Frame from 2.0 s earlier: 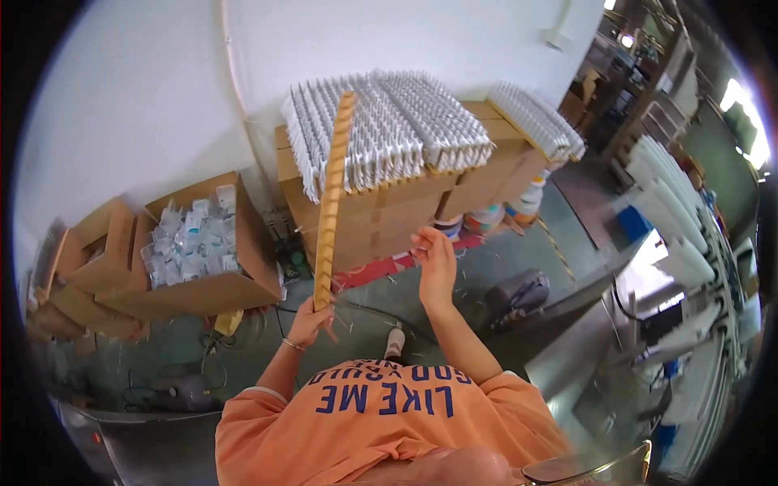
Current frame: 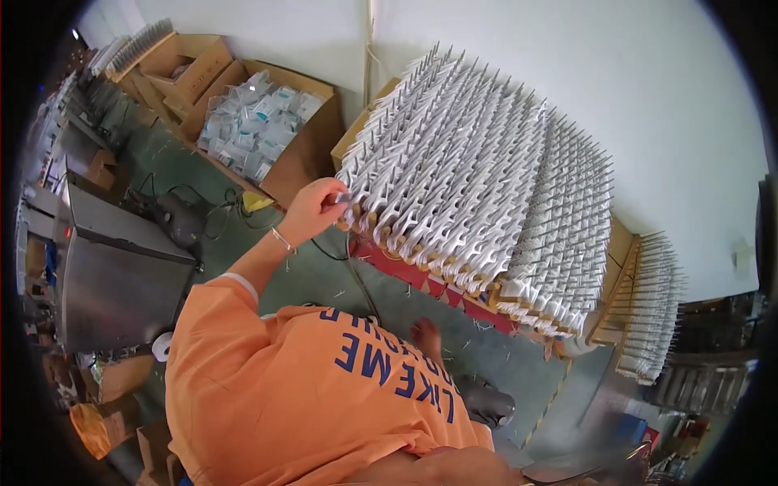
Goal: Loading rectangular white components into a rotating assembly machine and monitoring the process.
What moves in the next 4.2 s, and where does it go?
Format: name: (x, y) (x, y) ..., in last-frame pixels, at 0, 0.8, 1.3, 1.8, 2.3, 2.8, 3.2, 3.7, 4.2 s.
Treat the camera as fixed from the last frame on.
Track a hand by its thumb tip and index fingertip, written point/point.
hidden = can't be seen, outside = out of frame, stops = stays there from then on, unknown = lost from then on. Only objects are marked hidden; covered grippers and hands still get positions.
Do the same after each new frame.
wooden pin rack with white components: (379, 128) (316, 174) (266, 182) (277, 209) (320, 279) (335, 449) outside outside outside
left hand: (341, 204)/(341, 194) (262, 280)/(263, 275) (224, 234)/(224, 200) (245, 69)/(260, 49) (338, 58)/(356, 64) (403, 223)/(402, 233) outside outside outside
right hand: (414, 328)/(417, 325) (306, 254)/(300, 245) (274, 275)/(289, 265) (284, 322)/(293, 309) (280, 413)/(299, 398) outside outside outside outside

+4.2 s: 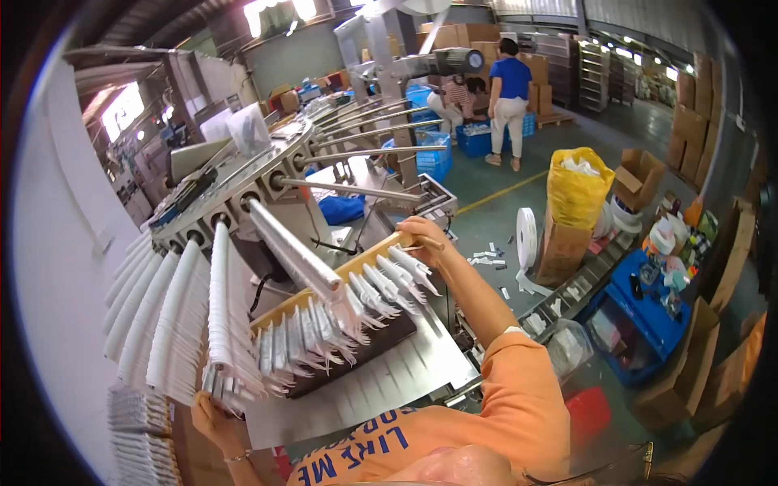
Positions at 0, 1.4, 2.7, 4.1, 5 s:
wooden pin rack with white components: (323, 316) (323, 296) (296, 326) stops
left hand: (201, 397)/(211, 400) (193, 380)/(197, 378) (226, 417)/(225, 416) (219, 308)/(218, 310) (322, 387)/(299, 363)
right hand: (401, 226)/(400, 228) (399, 217)/(397, 223) (445, 248)/(443, 249) (407, 318)/(403, 304) (401, 334)/(397, 324)

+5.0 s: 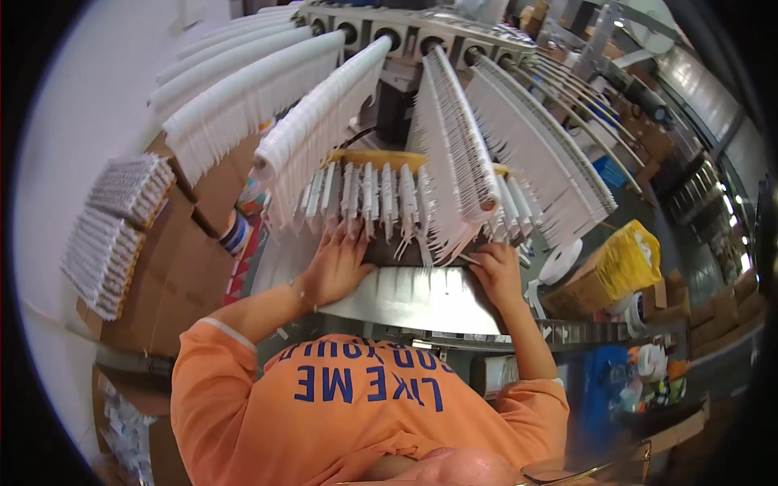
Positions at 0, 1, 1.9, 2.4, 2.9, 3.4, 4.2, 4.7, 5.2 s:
long metal rod tool: (468, 258) (363, 337) (259, 319) (250, 278) (250, 288) (258, 286) (273, 301) (288, 311) (285, 277)
bunch of white rectangular components: hidden (317, 207) (317, 207) (313, 206) (319, 211) (314, 216) (293, 260) (313, 354) (302, 275)
left hand: (368, 271)/(363, 233) (346, 348)/(376, 342) (302, 177)/(318, 177) (296, 178)/(312, 184) (301, 184)/(321, 192) (295, 205)/(312, 202) (279, 247)/(285, 271) (311, 185)/(314, 187) (310, 203)/(324, 200)
right hand: (474, 268)/(478, 258) (310, 382)/(309, 377) (241, 419)/(253, 404) (246, 326)/(245, 304) (245, 331)/(247, 313) (253, 334)/(257, 318) (273, 346)/(274, 326) (290, 434)/(282, 418) (284, 377)/(287, 354)

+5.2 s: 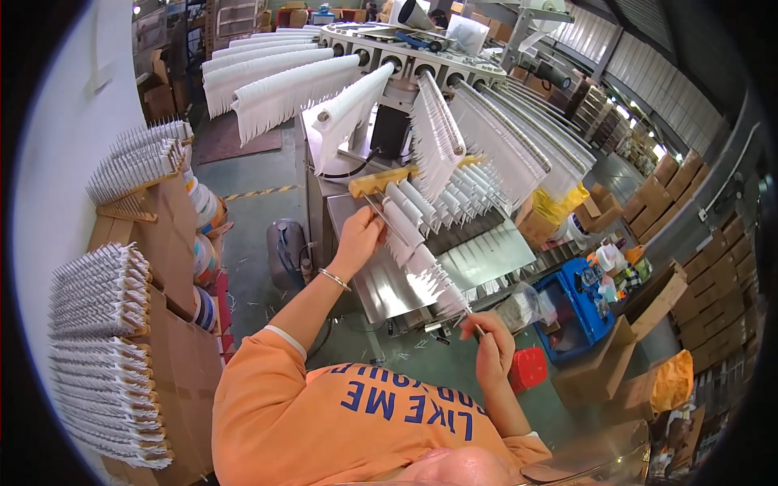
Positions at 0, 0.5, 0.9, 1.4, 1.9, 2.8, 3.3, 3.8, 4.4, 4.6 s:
long metal rod tool: (435, 270) (477, 287) (456, 263) (507, 326) (567, 330) (612, 271) (600, 236) (587, 204) stops
bunch of white rectangular components: (425, 270) (478, 303) (451, 268) (503, 332) (559, 332) (600, 278) (591, 245) (579, 212) stops
left hand: (380, 218)/(389, 211) (397, 256)/(403, 231) (401, 249)/(410, 207) (457, 287)/(477, 269) (519, 344)/(511, 356) (604, 247)/(608, 240) (590, 215)/(589, 210) (579, 193)/(579, 188) (568, 191)/(567, 185) (572, 191)/(571, 187)
right hand: (485, 336)/(472, 321) (544, 367)/(534, 362) (522, 337)/(510, 331) (561, 375)/(563, 369) (617, 327)/(616, 323) (622, 302)/(623, 301) (617, 257)/(617, 257) (600, 214)/(600, 215) (597, 207)/(597, 208) (599, 207)/(599, 209)

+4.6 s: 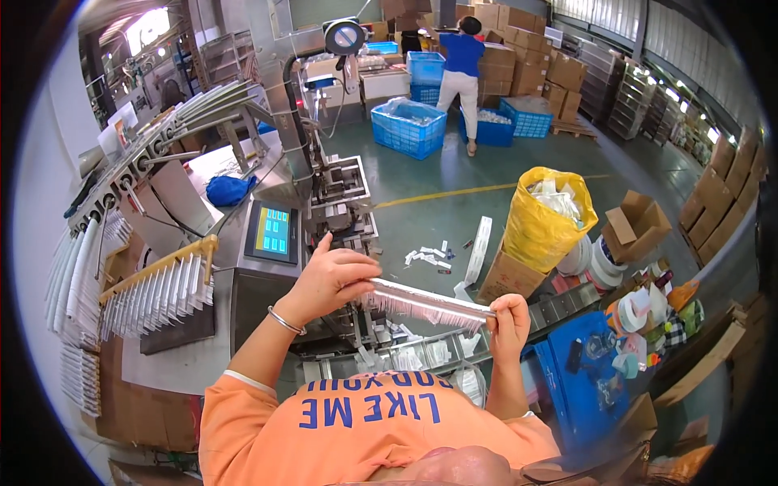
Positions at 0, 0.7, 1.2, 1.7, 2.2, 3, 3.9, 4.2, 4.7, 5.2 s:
long metal rod tool: (432, 298) (421, 281) (451, 285) (406, 266) (369, 331) (271, 411) (213, 357) (151, 324) (94, 281) (117, 227)
bunch of white rectangular components: (427, 309) (420, 293) (448, 303) (407, 279) (368, 343) (271, 420) (214, 364) (172, 330) (111, 285) (106, 252)
left hand: (369, 283)/(374, 273) (344, 245)/(354, 239) (370, 274)/(381, 271) (321, 262)/(330, 257) (280, 327)/(286, 321) (202, 374)/(205, 372) (150, 308)/(145, 296) (114, 270)/(106, 250) (153, 331)/(141, 315) (154, 375)/(154, 372)
right hand: (502, 303)/(499, 308) (518, 303)/(516, 305) (547, 292)/(547, 293) (502, 253)/(497, 250) (477, 309)/(472, 307) (392, 439)/(387, 433) (368, 439)/(342, 417) (271, 435)/(248, 399) (117, 321)/(115, 303) (120, 270)/(130, 272)

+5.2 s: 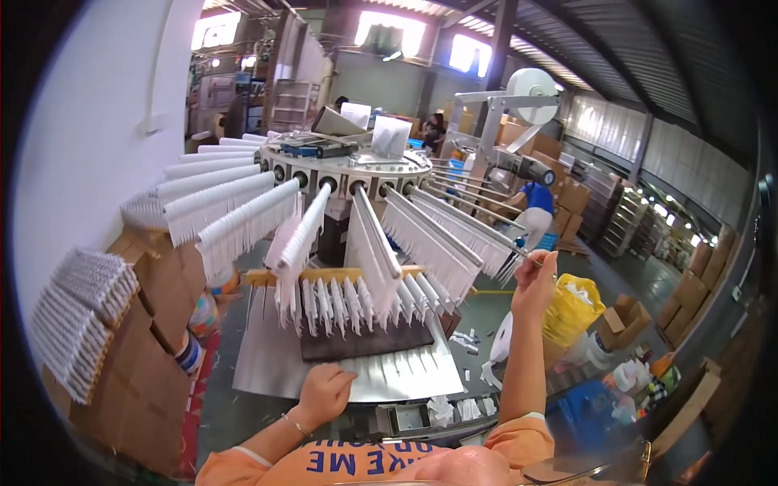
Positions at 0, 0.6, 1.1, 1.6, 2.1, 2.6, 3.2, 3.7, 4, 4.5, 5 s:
long metal rod tool: (474, 222) (470, 223) (484, 230) (494, 241) (580, 377) (415, 394) (312, 372) (308, 393) (308, 377) (307, 353) (289, 359)
right hand: (553, 252)/(532, 258) (550, 253)/(531, 263) (544, 248)/(524, 261) (564, 265)/(541, 274) (617, 395)/(604, 396) (478, 433)/(471, 432) (347, 450)/(347, 439) (390, 412)/(392, 399) (296, 420)/(298, 397) (310, 421)/(307, 411) (309, 438)/(299, 420)

